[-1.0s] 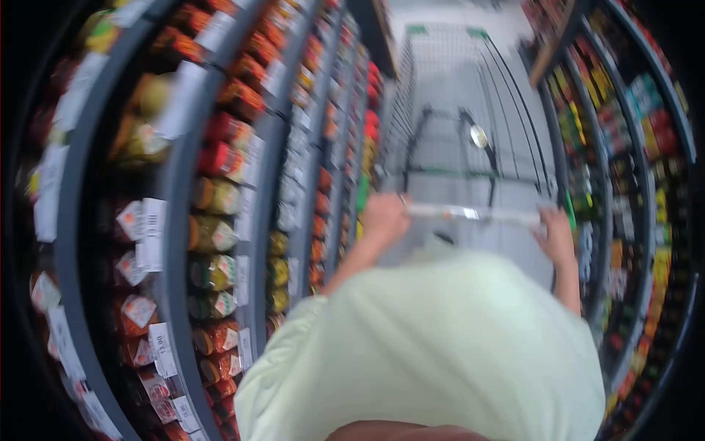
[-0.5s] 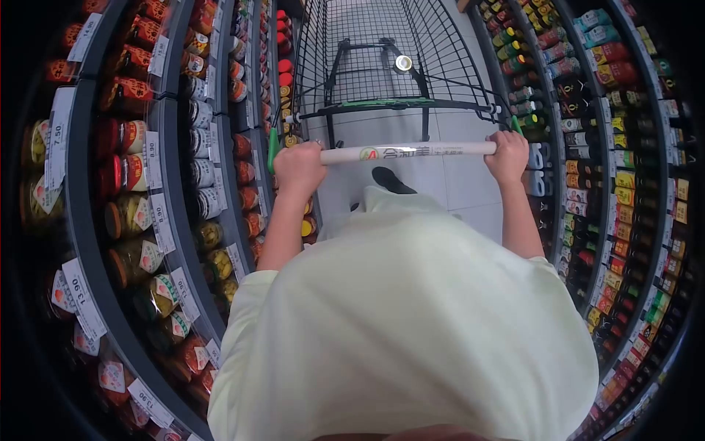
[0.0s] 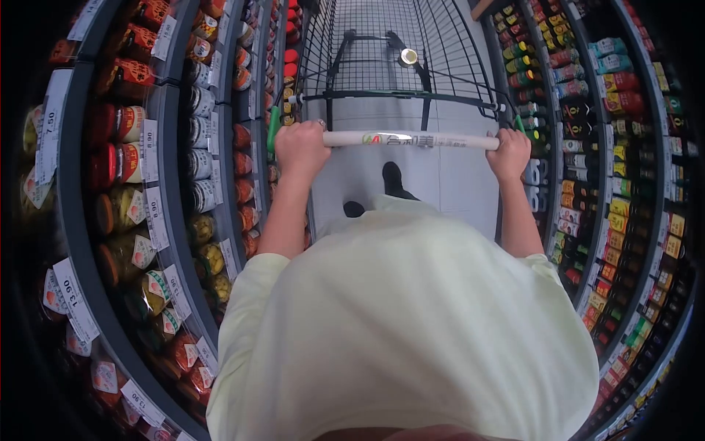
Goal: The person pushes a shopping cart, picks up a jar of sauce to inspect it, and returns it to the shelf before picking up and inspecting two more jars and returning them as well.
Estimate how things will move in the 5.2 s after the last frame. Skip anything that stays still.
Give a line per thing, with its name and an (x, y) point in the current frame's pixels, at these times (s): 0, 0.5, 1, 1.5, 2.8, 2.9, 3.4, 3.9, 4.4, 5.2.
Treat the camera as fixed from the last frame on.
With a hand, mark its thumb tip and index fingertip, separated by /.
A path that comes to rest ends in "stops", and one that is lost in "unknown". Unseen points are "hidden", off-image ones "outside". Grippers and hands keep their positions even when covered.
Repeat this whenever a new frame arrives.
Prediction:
wire shopping cart with green trim: (391, 57) (393, 14) outside outside outside outside outside outside outside outside
left hand: (322, 138)/(320, 134) (327, 106)/(326, 97) (314, 81)/(312, 70) (309, 64)/(305, 51) outside outside outside stops
right hand: (491, 133)/(500, 141) (495, 101)/(501, 102) (477, 88)/(481, 74) (466, 73)/(471, 65) (458, 2)/outside outside outside stops

